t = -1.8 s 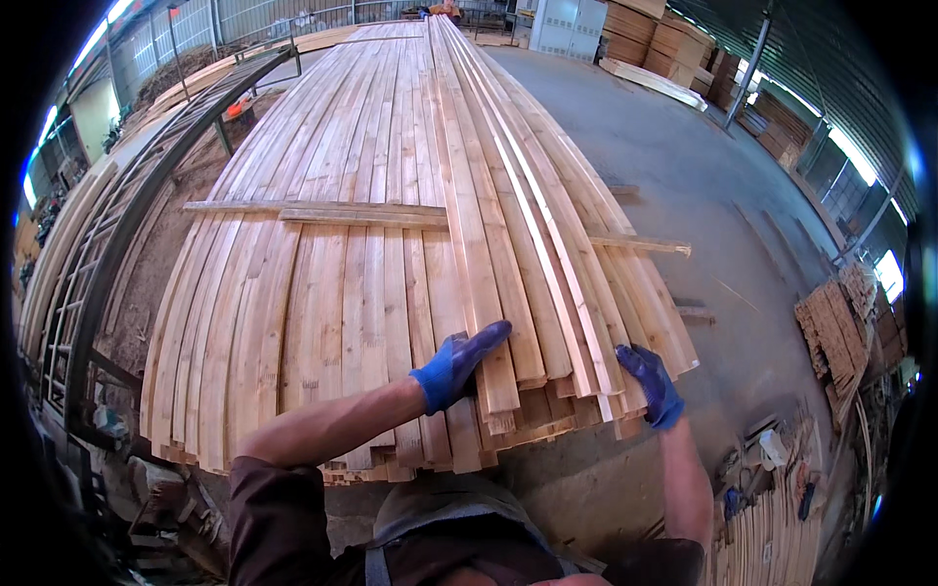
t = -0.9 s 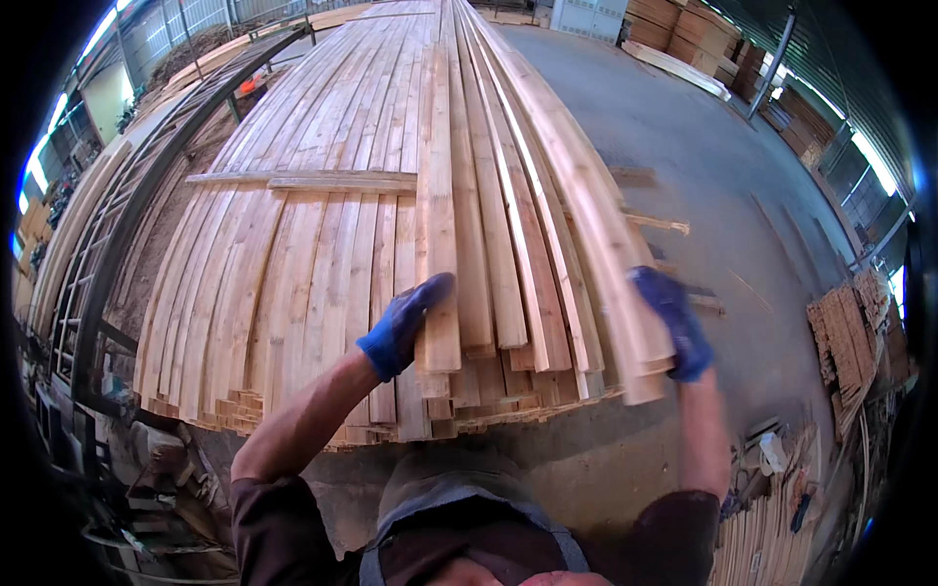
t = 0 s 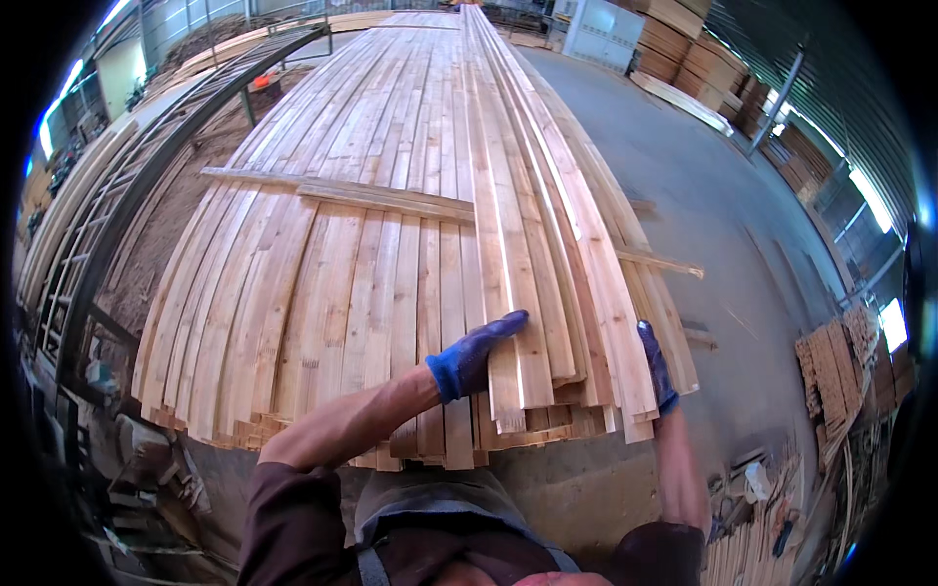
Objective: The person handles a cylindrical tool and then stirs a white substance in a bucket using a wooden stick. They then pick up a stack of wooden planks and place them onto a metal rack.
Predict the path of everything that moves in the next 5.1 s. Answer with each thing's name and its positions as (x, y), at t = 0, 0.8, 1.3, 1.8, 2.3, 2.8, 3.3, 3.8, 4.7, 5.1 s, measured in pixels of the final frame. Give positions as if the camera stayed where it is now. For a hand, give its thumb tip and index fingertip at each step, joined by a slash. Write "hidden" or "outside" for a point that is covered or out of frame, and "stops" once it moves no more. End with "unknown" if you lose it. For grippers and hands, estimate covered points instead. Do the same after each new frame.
bundle of long wooden planks: (542, 220) (535, 183) (448, 143) (331, 145) (242, 159) (190, 189) (163, 236) (136, 249) (114, 227) (98, 227)
left hand: (520, 323)/(528, 317) (468, 254)/(518, 261) (268, 220)/(340, 211) (151, 236)/(195, 222) (95, 251)/(128, 238) (89, 260)/(106, 255) (104, 299)/(121, 303) (94, 341)/(106, 349) (63, 333)/(69, 344) (48, 343)/(50, 354)
right hand: (644, 325)/(617, 320) (673, 269)/(645, 260) (528, 279)/(524, 217) (253, 271)/(263, 210) (134, 263)/(142, 226) (100, 279)/(103, 255) (122, 305)/(126, 305) (110, 329)/(110, 342) (102, 268)/(98, 275) (73, 276)/(72, 284)

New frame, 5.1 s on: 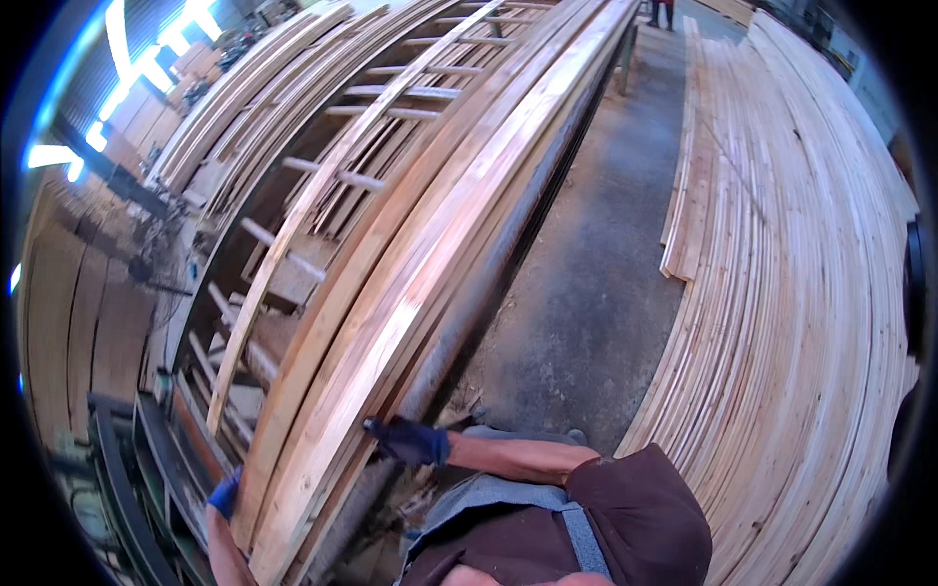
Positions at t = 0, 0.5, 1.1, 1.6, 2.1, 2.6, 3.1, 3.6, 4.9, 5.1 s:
bundle of long wooden planks: (432, 242) (414, 211) (504, 106) (530, 68) (515, 75) (514, 68) (500, 72) (500, 72) (483, 66) (473, 69)
thin wooden plank: hidden hidden hidden hidden hidden hidden (575, 79) (572, 107) hidden hidden
left hand: (248, 478)/(256, 489) (315, 395)/(306, 373) (445, 287)/(411, 251) (473, 284)/(450, 284) (473, 301)/(456, 286) (422, 281)/(408, 273) (468, 265)/(456, 261) (486, 241)/(463, 232) (409, 190)/(395, 183) (409, 190)/(396, 185)
right hand: (367, 425)/(360, 434) (331, 414)/(334, 420) (530, 264)/(523, 260) (551, 148)/(544, 144) (564, 122)/(553, 118) (528, 118)/(524, 117) (550, 124)/(548, 122) (526, 111)/(518, 104) (515, 111)/(506, 105) (527, 113)/(525, 109)

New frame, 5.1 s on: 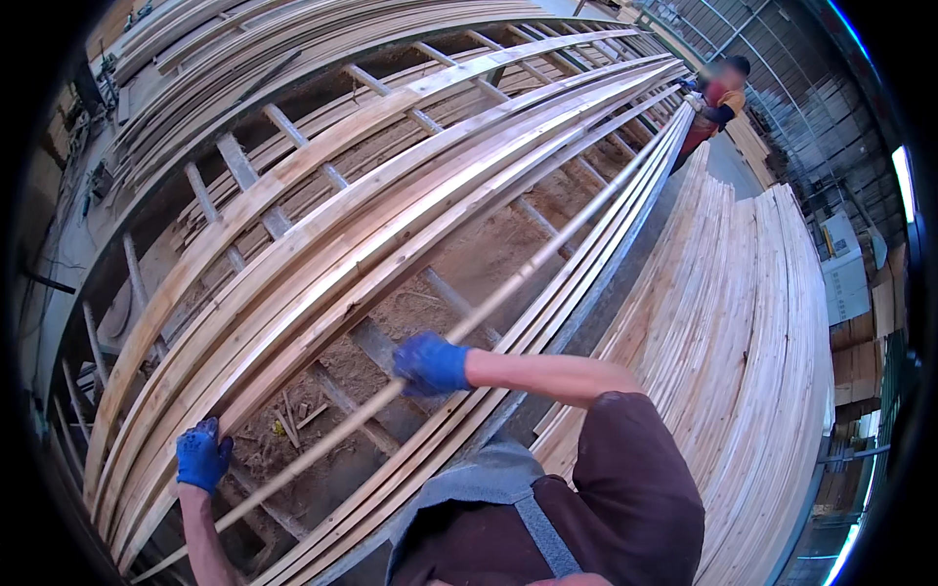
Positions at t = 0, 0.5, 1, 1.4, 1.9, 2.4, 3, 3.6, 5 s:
bundle of long wooden planks: (374, 234) (357, 243) (373, 227) (334, 229) stops
thin wooden plank with bark marks: hidden (446, 252) (503, 330) hidden hidden hidden hidden hidden hidden
thin wooden plank: hidden hidden hidden (458, 252) (491, 309) (470, 334) hidden hidden hidden
thin wooden plank: hidden hidden hidden hidden hidden (386, 316) (433, 278) (476, 307) hidden
left hand: (227, 443)/(214, 424) (215, 434)/(208, 417) (223, 440)/(214, 422) (257, 466)/(250, 459) (298, 516)/(288, 511) (273, 438)/(249, 418) (293, 434)/(292, 430) (330, 466)/(329, 465) (350, 464)/(349, 467)
right hand: (409, 397)/(412, 378) (388, 298)/(383, 287) (441, 402)/(440, 382) (395, 324)/(371, 283) (435, 380)/(435, 372) (432, 383)/(436, 376) (423, 404)/(428, 395) (421, 371)/(421, 347) (403, 256)/(387, 243)

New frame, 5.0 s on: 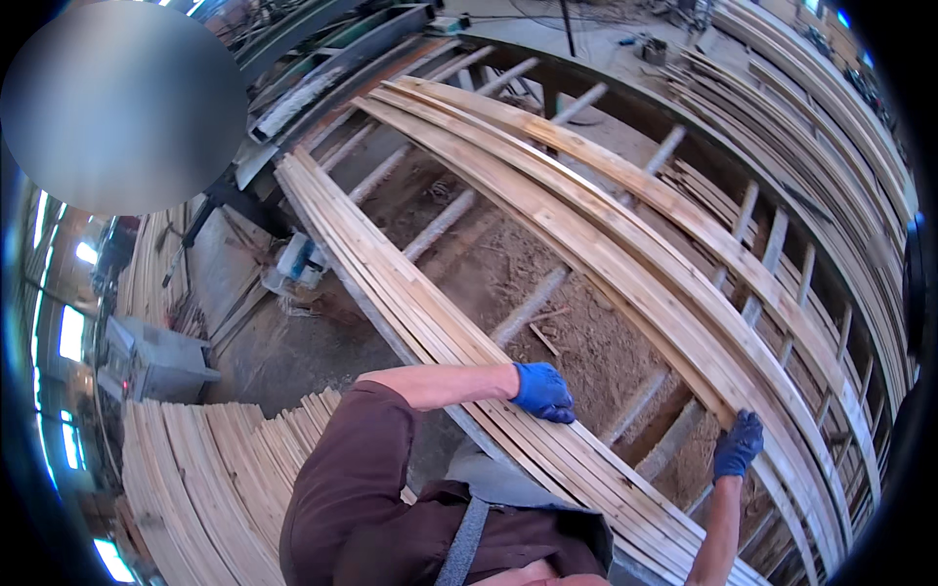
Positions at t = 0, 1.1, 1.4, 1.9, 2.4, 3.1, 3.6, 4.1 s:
thin wooden plank: (682, 366) (688, 373) (686, 424) (653, 478) hidden hidden hidden hidden
thin wooden plank: hidden hidden hidden (735, 421) (708, 426) (625, 454) (684, 435) (673, 447)
left hand: (568, 420)/(558, 414) (563, 400)/(566, 391) (573, 389)/(597, 358) (564, 386)/(556, 380) (567, 394)/(557, 393) (560, 410)/(578, 396) (562, 392)/(577, 384) (557, 401)/(579, 391)
right hand: (731, 431)/(742, 414) (718, 403)/(719, 393) (696, 441)/(699, 429) (668, 463)/(672, 449) (709, 439)/(713, 431) (675, 474)/(674, 478) (692, 447)/(698, 452) (671, 459)/(679, 459)

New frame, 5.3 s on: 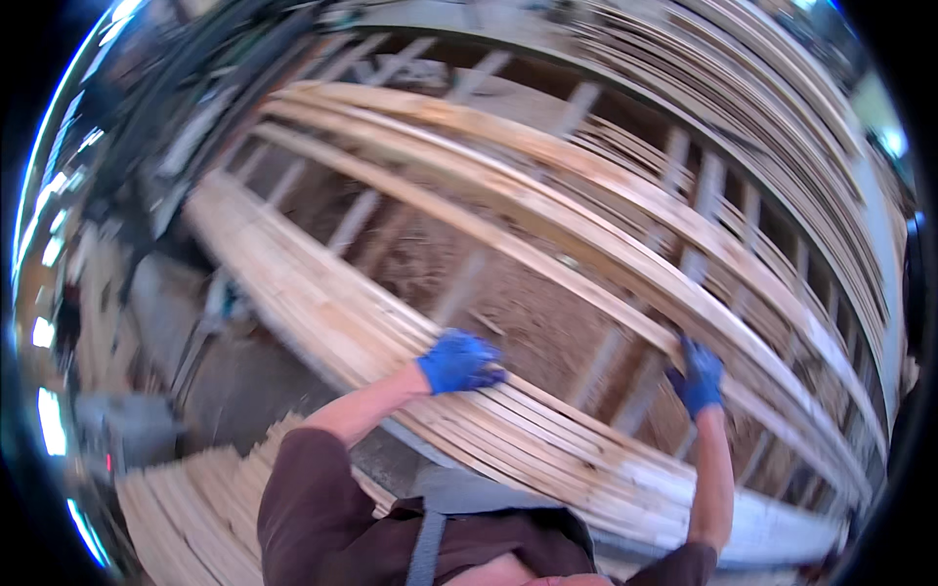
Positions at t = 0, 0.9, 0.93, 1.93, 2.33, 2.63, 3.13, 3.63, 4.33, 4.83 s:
bundle of long wooden planks: (542, 447) (649, 482) (650, 482) (630, 466) (634, 469) (666, 480) (666, 480) (543, 418) (418, 389) (406, 363)
thin wooden plank: hidden hidden hidden (689, 318) (686, 325) (663, 388) hidden hidden hidden hidden
thin wooden plank: hidden hidden hidden hidden hidden (631, 356) (672, 322) (563, 379) hidden hidden
thin wooden plank: hidden hidden hidden (766, 327) (766, 327) (766, 327) (766, 327) (766, 327) (550, 287) hidden
left hand: (497, 378)/(489, 363) (491, 362)/(488, 358) (490, 361)/(488, 357) (498, 371)/(503, 355) (498, 369)/(508, 346) (524, 360)/(541, 321) (528, 242)/(536, 227) (506, 353)/(494, 342) (520, 329)/(520, 289) (530, 319)/(528, 292)
right hand: (669, 372)/(682, 337) (691, 324)/(704, 306) (696, 310)/(708, 295) (665, 381)/(675, 375) (705, 339)/(707, 333) (676, 401)/(678, 396) (687, 335)/(692, 335) (641, 412)/(643, 416) (674, 336)/(674, 339) (615, 327)/(618, 314)

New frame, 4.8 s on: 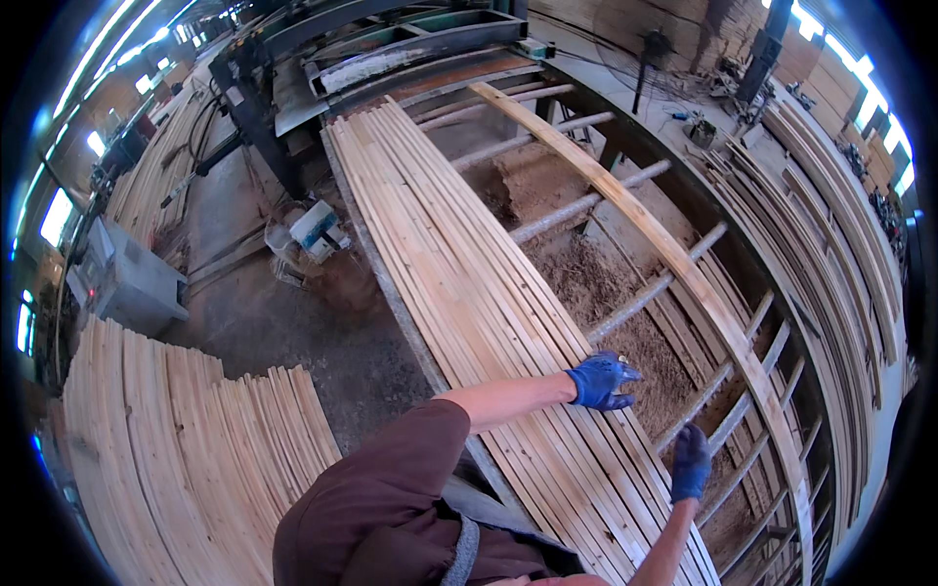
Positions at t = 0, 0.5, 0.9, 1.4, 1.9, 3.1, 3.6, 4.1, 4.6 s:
bundle of long wooden planks: (528, 388) (511, 338) (464, 264) (416, 221) (428, 212) (384, 163) (385, 157) (395, 155) (447, 212)
left hand: (631, 400)/(635, 378) (370, 369)/(373, 350) (336, 308)/(340, 294) (322, 235)/(326, 225) (326, 134)/(326, 129) (347, 126)/(353, 126) (361, 118)/(369, 120) (380, 111)/(388, 107) (388, 129)/(397, 123)
right hand: (685, 434)/(688, 426) (650, 418)/(650, 425) (597, 319)/(605, 315) (494, 223)/(503, 233) (512, 223)/(521, 236) (507, 225)/(509, 246) (501, 217)/(503, 235) (496, 239)/(497, 236) (473, 201)/(474, 226)

